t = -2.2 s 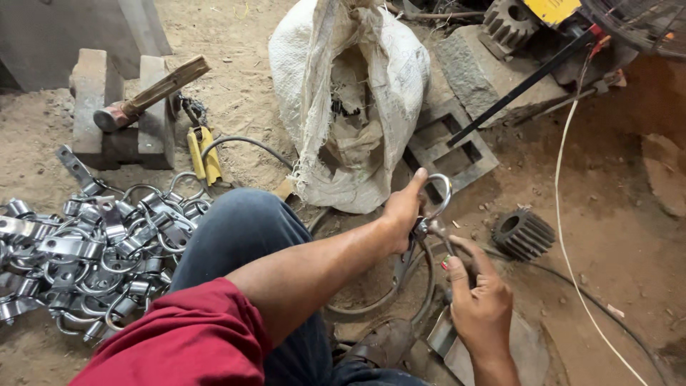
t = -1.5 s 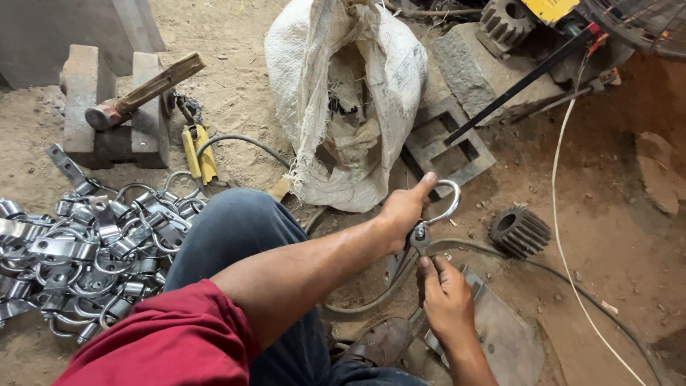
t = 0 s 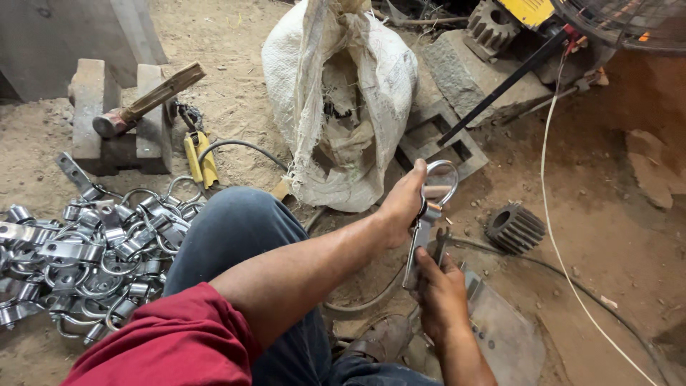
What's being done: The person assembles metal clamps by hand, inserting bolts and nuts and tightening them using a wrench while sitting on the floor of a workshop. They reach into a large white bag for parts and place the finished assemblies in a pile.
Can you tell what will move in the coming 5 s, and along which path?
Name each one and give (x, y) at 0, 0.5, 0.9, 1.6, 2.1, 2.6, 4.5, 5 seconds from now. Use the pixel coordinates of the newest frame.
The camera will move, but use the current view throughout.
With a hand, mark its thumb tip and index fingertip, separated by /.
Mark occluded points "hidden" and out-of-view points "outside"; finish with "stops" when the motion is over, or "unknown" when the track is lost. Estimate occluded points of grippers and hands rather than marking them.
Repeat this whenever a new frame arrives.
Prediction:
open-ended steel wrench: (441, 251) (480, 265) (506, 267) (502, 273) (500, 266) (524, 263) (552, 309) (574, 261)
chrome ring clamp with flat strap: (428, 217) (455, 237) (479, 272) (477, 243) (374, 116) hidden hidden hidden
left hand: (422, 161)/(445, 173) (473, 205)/(481, 206) (473, 285)/(512, 226) (505, 237)/(495, 202) (342, 66)/(392, 78) (121, 217)/(110, 223) (357, 101)/(360, 99) (487, 208)/(515, 200)
right hand: (422, 251)/(420, 253) (503, 256)/(466, 260) (543, 270)/(485, 267) (535, 276)/(484, 257) (518, 262)/(477, 259) (523, 250)/(503, 258) (537, 317)/(514, 305) (557, 261)/(543, 253)

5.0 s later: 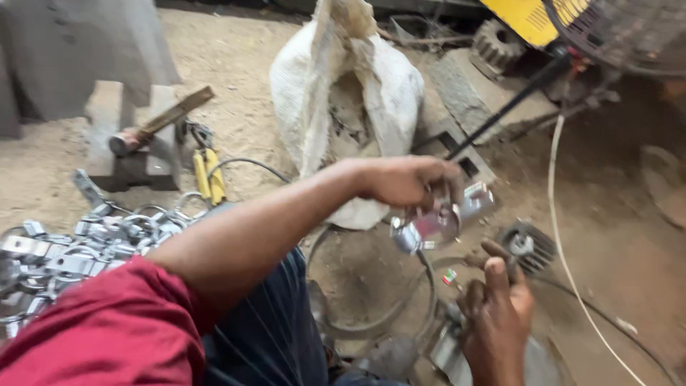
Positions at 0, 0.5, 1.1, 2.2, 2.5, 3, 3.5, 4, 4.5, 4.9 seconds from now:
open-ended steel wrench: (512, 263) (516, 263) (488, 274) (425, 278) (445, 263) (445, 264) (445, 272) (425, 271) stops
chrome ring clamp with flat strap: (437, 220) (465, 266) (452, 267) (421, 217) (426, 230) (428, 242) (427, 247) (423, 241) stops
left hand: (426, 213)/(453, 204) (455, 295)/(477, 246) (458, 291)/(472, 253) (415, 159)/(432, 198) (436, 175)/(435, 216) (433, 190)/(433, 227) (454, 204)/(447, 237) (433, 190)/(429, 221) (429, 190)/(430, 222) (428, 188)/(424, 223)
right hand: (496, 263)/(485, 257) (496, 254)/(491, 253) (482, 264)/(471, 272) (419, 281)/(422, 271) (446, 270)/(446, 265) (435, 265)/(441, 259) (440, 274)/(446, 266) (422, 273)/(413, 287) (423, 268)/(411, 279) (426, 267)/(411, 286)

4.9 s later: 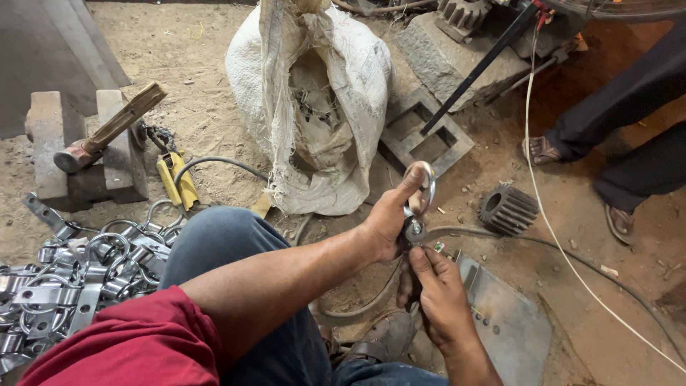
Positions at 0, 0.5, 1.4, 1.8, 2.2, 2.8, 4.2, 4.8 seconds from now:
open-ended steel wrench: (415, 249) (414, 252) (417, 252) (424, 255) (425, 252) (420, 245) (438, 247) (414, 250)
left hand: (412, 169)/(412, 205) (425, 168)/(413, 210) (435, 168)/(412, 209) (420, 170)/(412, 209) (407, 161)/(407, 201) (400, 162)/(406, 201) (425, 170)/(423, 210) (403, 168)/(412, 210)
right hand: (415, 249)/(402, 269) (417, 250)/(410, 280) (416, 252)/(418, 282) (418, 253)/(416, 268) (421, 250)/(421, 244) (416, 244)/(428, 220) (428, 243)/(429, 255) (416, 246)/(400, 267)

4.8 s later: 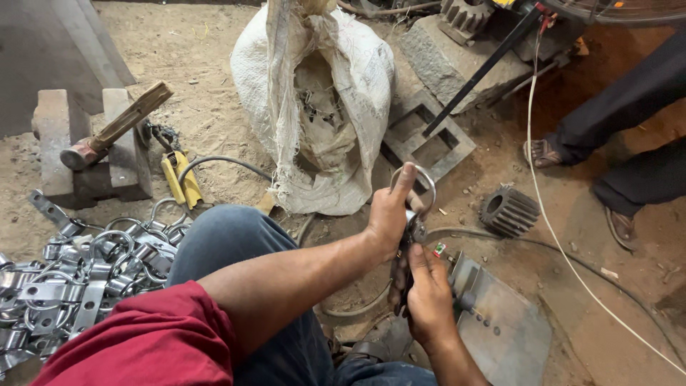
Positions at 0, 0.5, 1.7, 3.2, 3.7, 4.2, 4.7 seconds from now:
open-ended steel wrench: (416, 249) (412, 248) (599, 322) (477, 248) (469, 245) (445, 249) (447, 247)
chrome ring clamp with flat strap: (411, 220) (411, 219) (414, 224) (448, 240) (425, 232) (408, 216) (410, 218)
left hand: (406, 167)/(415, 209) (408, 168)/(412, 207) (400, 161)/(426, 186) (451, 225)/(448, 226) (439, 192)/(443, 202) (401, 152)/(426, 170) (393, 151)/(432, 180)
right hand: (419, 245)/(403, 265) (421, 242)/(405, 261) (509, 259)/(502, 242) (482, 249)/(463, 246) (455, 252)/(447, 251) (421, 260)/(419, 253) (408, 268)/(419, 264)

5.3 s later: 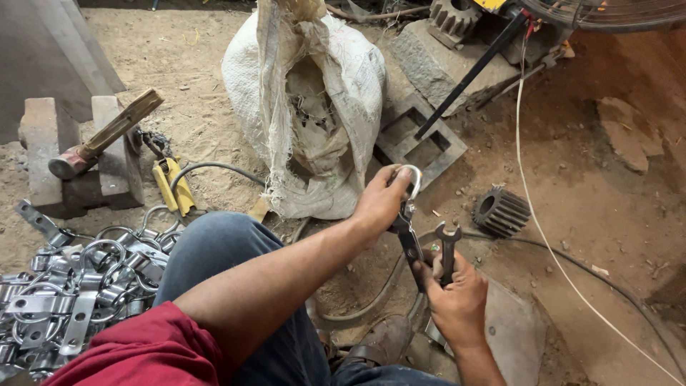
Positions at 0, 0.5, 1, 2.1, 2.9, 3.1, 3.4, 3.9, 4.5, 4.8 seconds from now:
open-ended steel wrench: (447, 256) (478, 255) (468, 247) (453, 253) (420, 243) (416, 244) (408, 249) (414, 254) (421, 252) (451, 237)
chrome ring clamp with flat strap: (406, 220) (410, 246) (407, 217) (411, 215) (408, 217) (409, 219) (404, 225) (396, 229) (400, 231) (396, 221)
left hand: (409, 168)/(407, 168) (443, 221)/(441, 254) (420, 169)/(424, 194) (391, 172)/(413, 195) (399, 163)/(410, 198) (399, 164)/(412, 201) (401, 164)/(404, 208) (414, 166)/(409, 216) (424, 174)/(411, 215) (394, 171)/(411, 196)
right hand: (420, 265)/(436, 276) (449, 260)/(458, 249) (435, 258)/(450, 271) (416, 259)/(431, 274) (419, 253)/(413, 242) (413, 254)/(403, 251) (407, 257)/(395, 262) (410, 263)/(400, 257) (423, 262)/(416, 262) (438, 250)/(434, 239)

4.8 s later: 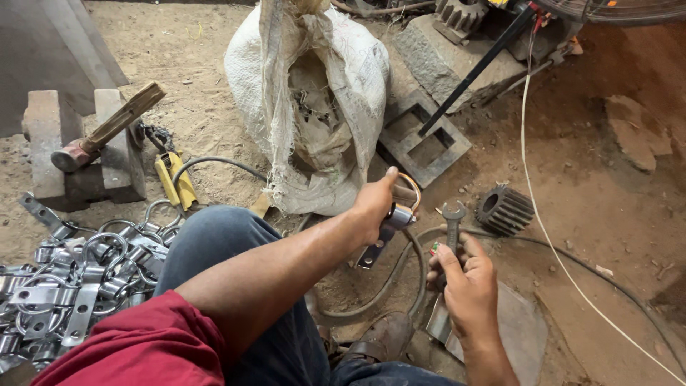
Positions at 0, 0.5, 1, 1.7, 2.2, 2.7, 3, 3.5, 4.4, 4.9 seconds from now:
open-ended steel wrench: (452, 234) (417, 250) (435, 253) (492, 251) (491, 251) (471, 257) (456, 247) (437, 248) (437, 245) (423, 250)
chrome ring clamp with flat strap: (397, 218) (395, 220) (411, 216) (427, 225) (432, 207) (411, 216) (406, 220) (407, 224) (402, 226) (401, 232)
left hand: (395, 167)/(412, 192) (392, 171)/(413, 184) (391, 163)/(419, 171) (436, 203)/(444, 222) (439, 198)/(451, 199) (428, 178)/(444, 176) (403, 155)/(432, 163) (400, 154)/(427, 173) (408, 170)/(414, 189) (418, 177)/(421, 200)
right hand: (439, 247)/(435, 236) (428, 260)/(433, 244) (412, 259)/(417, 256) (516, 243)/(484, 234) (528, 245)/(485, 239) (488, 243)/(463, 245) (438, 249)/(439, 248) (402, 259)/(415, 249) (426, 249)/(430, 242) (416, 256)/(426, 248)

